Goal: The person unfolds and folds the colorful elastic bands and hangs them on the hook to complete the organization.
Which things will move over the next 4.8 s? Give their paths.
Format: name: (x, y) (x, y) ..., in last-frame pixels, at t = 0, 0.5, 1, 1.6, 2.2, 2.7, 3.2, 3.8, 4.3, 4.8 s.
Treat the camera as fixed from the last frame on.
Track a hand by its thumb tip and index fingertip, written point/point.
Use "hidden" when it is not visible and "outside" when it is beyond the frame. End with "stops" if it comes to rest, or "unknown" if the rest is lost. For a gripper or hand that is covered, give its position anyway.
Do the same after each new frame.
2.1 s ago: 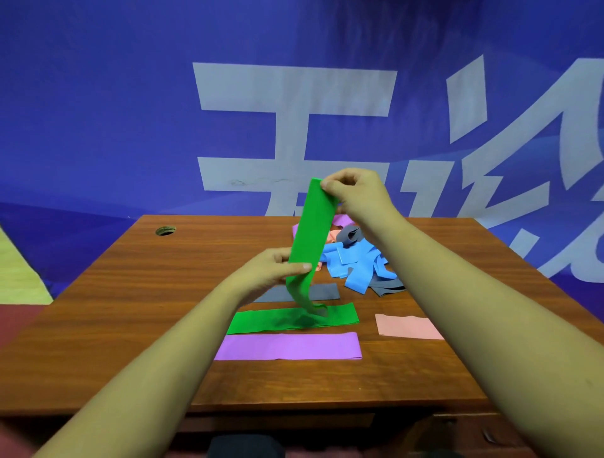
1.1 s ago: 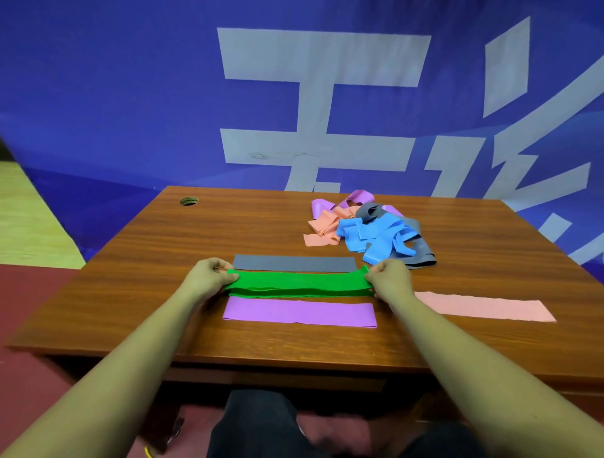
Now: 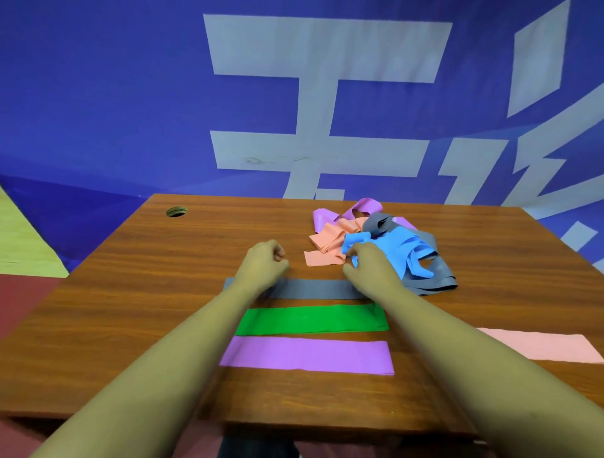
pink resistance band: (327, 247) (328, 246) (323, 225) (327, 202) (368, 270) (426, 251) (478, 309) (500, 343) (500, 343) (495, 341)
left hand: (283, 262)/(283, 258) (315, 256)/(307, 257) (315, 190)/(317, 182) (318, 149)/(319, 158) (362, 199)/(366, 205) (402, 290)/(405, 295) (404, 320)/(409, 324) (424, 324)/(418, 320) (425, 324)/(424, 307) (406, 276)/(400, 262)
right hand: (352, 263)/(351, 257) (337, 265)/(333, 258) (320, 214)/(324, 204) (335, 187)/(336, 191) (373, 183)/(371, 187) (487, 159)/(482, 162) (578, 286)/(570, 286) (587, 341)/(588, 343) (595, 344)/(593, 336) (462, 283)/(464, 269)

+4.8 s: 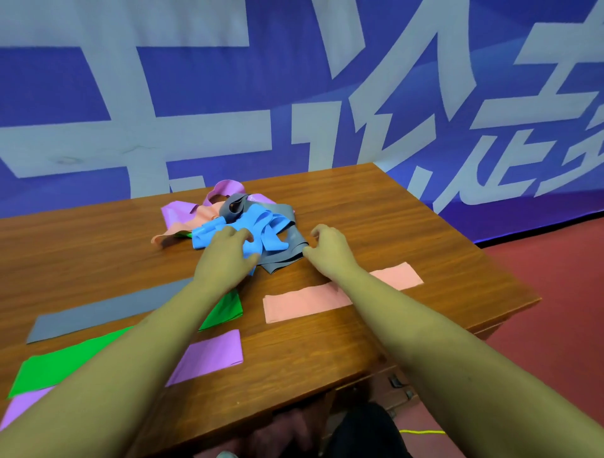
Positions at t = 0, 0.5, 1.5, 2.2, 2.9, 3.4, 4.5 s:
gray resistance band: (294, 246) (285, 234) (294, 193) (249, 231) (238, 250) (163, 231) (98, 311)
left hand: (255, 255)/(250, 241) (253, 241)/(252, 239) (254, 232)/(253, 232) (189, 181)/(204, 182) (212, 167)/(222, 167) (195, 244)/(204, 241) (24, 326)/(18, 336)
right hand: (309, 247)/(312, 233) (298, 227)/(300, 224) (300, 183)/(298, 184) (264, 230)/(267, 238) (211, 106)/(209, 112) (187, 101)/(189, 115) (203, 262)/(209, 271)

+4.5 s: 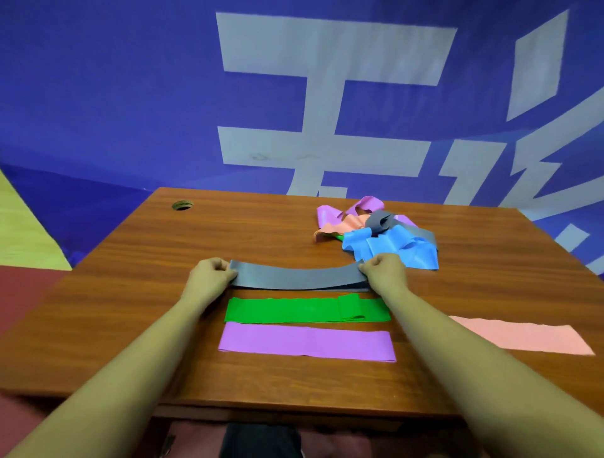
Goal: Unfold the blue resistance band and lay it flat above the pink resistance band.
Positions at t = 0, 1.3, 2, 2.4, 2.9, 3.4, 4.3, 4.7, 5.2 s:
gray resistance band: (297, 279) (270, 279) stops
blue resistance band: hidden (378, 262) (406, 200) (390, 214) (396, 242) (463, 272) (467, 296) stops
left hand: (233, 273)/(230, 280) (364, 262)/(365, 252) (406, 198)/(405, 188) (409, 173)/(406, 178) (429, 184)/(408, 202) (438, 295)/(412, 295) (399, 287)/(401, 278) (395, 268)/(394, 265) (380, 256)/(377, 248)
right hand: (361, 264)/(369, 273) (380, 273)/(383, 270) (416, 173)/(408, 186) (424, 160)/(429, 149) (441, 192)/(441, 177) (535, 225)/(531, 221) (538, 300)/(534, 298) (513, 277)/(513, 273) (433, 259)/(434, 255)

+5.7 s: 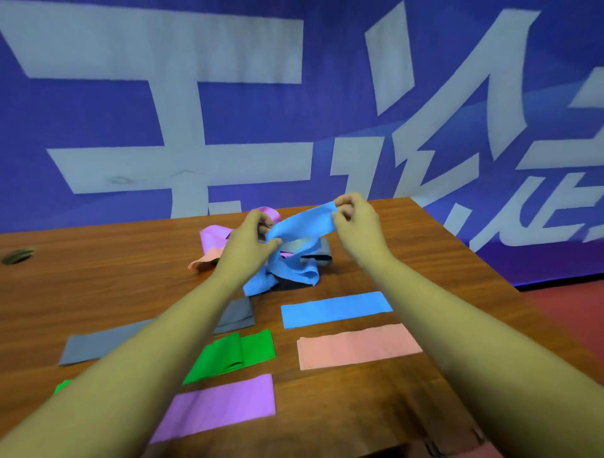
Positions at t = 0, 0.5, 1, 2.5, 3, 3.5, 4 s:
blue resistance band: (288, 231) (323, 265) (315, 297) (355, 306) stops
blue resistance band: (260, 282) (260, 282) (260, 282) (260, 282) (260, 282) (260, 282) (251, 269)
left hand: (278, 242)/(273, 228) (330, 223)/(328, 199) (329, 245)/(341, 241) (286, 306)/(286, 297) (286, 307)/(288, 300) (252, 279)/(252, 273) (247, 279)/(237, 266)
right hand: (342, 215)/(334, 206) (337, 162)/(318, 154) (335, 182)/(334, 186) (419, 281)/(421, 286) (419, 285)/(424, 289) (361, 271)/(361, 264) (260, 291)/(266, 278)

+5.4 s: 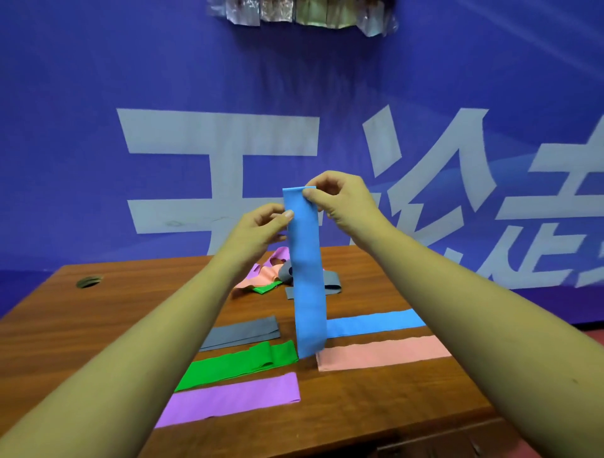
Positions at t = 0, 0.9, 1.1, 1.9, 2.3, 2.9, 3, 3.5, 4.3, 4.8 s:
blue resistance band: (308, 272) (329, 288) (335, 293) (361, 320) stops
gray resistance band: (331, 281) (331, 281) (331, 281) (331, 281) (331, 281) (331, 281) (331, 281) (322, 278) (323, 235) (294, 277)
left hand: (292, 213)/(300, 214) (309, 317)/(310, 323) (298, 318)/(297, 324) (303, 319)/(301, 315) (306, 324)/(309, 318) (300, 296)/(300, 292) (296, 288)/(297, 284) (302, 277)/(301, 259) (299, 240)/(302, 232) (262, 232)/(275, 228)
right hand: (309, 191)/(307, 194) (372, 227)/(371, 232) (390, 247)/(391, 252) (414, 305)/(416, 309) (413, 312)/(418, 316) (377, 291)/(378, 287) (359, 286)/(359, 282) (337, 283)/(335, 274) (331, 232)/(328, 228) (301, 264)/(298, 266)

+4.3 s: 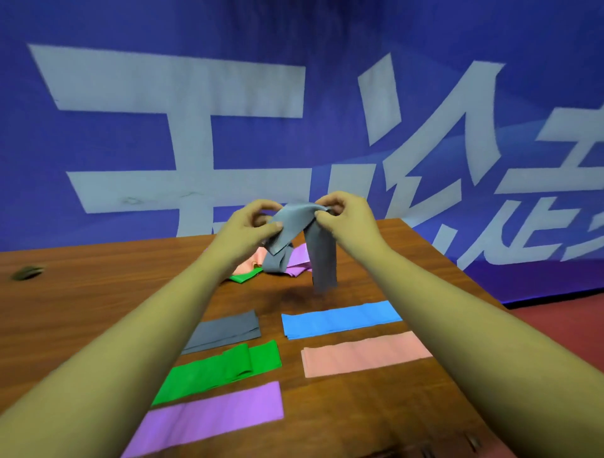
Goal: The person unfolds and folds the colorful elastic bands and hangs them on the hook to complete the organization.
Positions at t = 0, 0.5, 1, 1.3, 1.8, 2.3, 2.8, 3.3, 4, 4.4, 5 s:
gray resistance band: (310, 217) (272, 277) (215, 287) (249, 309) (239, 265) (222, 290) (178, 341) (180, 338) (188, 336) stops
pink resistance band: (251, 262) (251, 262) (251, 262) (251, 262) (251, 262) (251, 262) (251, 262) (251, 262) (229, 267) (218, 258) (222, 252)
left hand: (280, 224)/(284, 215) (225, 219)/(245, 214) (221, 201)/(234, 204) (220, 214)/(233, 218) (235, 306)/(242, 306) (142, 327)/(126, 333) (85, 347)/(84, 351) (83, 356)/(82, 354) (202, 284)/(201, 275) (197, 258)/(204, 257) (194, 176)/(201, 170)
right hand: (320, 214)/(317, 209) (281, 259)/(278, 261) (245, 197)/(247, 201) (237, 194)/(239, 202) (275, 171)/(268, 177) (310, 237)/(308, 240) (257, 309)/(257, 312) (252, 319)/(258, 320) (236, 277)/(236, 264) (226, 260)/(223, 262) (231, 210)/(232, 214)

